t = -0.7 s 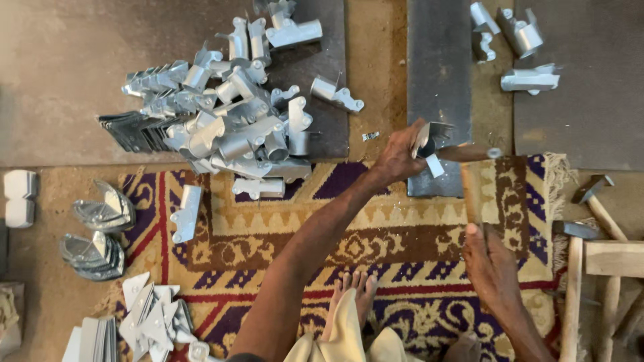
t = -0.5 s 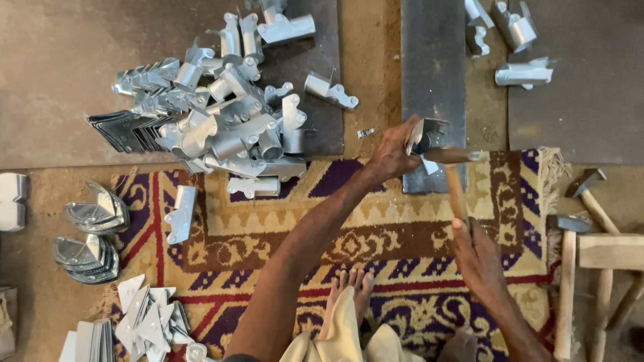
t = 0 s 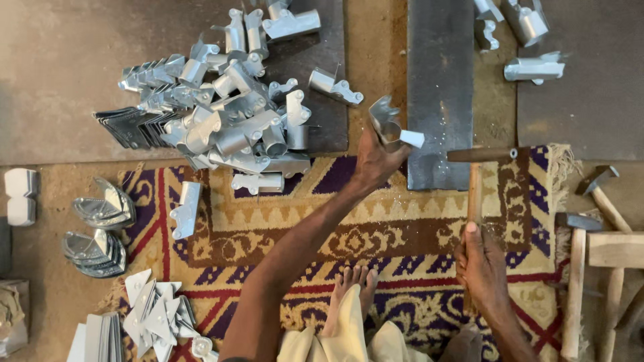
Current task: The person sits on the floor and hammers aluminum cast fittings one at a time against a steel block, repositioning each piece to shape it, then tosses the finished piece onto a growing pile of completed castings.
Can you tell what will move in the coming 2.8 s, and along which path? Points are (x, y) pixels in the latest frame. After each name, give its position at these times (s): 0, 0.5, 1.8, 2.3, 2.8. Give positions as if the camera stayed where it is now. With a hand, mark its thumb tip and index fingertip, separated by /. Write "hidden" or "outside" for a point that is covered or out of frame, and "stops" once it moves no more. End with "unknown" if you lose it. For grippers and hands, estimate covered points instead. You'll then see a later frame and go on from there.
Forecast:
silver metal fitting with tab: (390, 126) (395, 148) (391, 175) (387, 170) (394, 172)
wooden-handled cross-peen hammer: (475, 197) (439, 171) (486, 188) (486, 188) (470, 200)
left hand: (413, 144)/(393, 118) (399, 159)/(391, 126) (397, 177)/(396, 166) (399, 174)/(397, 160) (403, 181)/(403, 169)
right hand: (472, 225)/(462, 244) (448, 208)/(440, 222) (487, 243)/(487, 238) (415, 173)/(449, 143) (444, 224)/(459, 220)

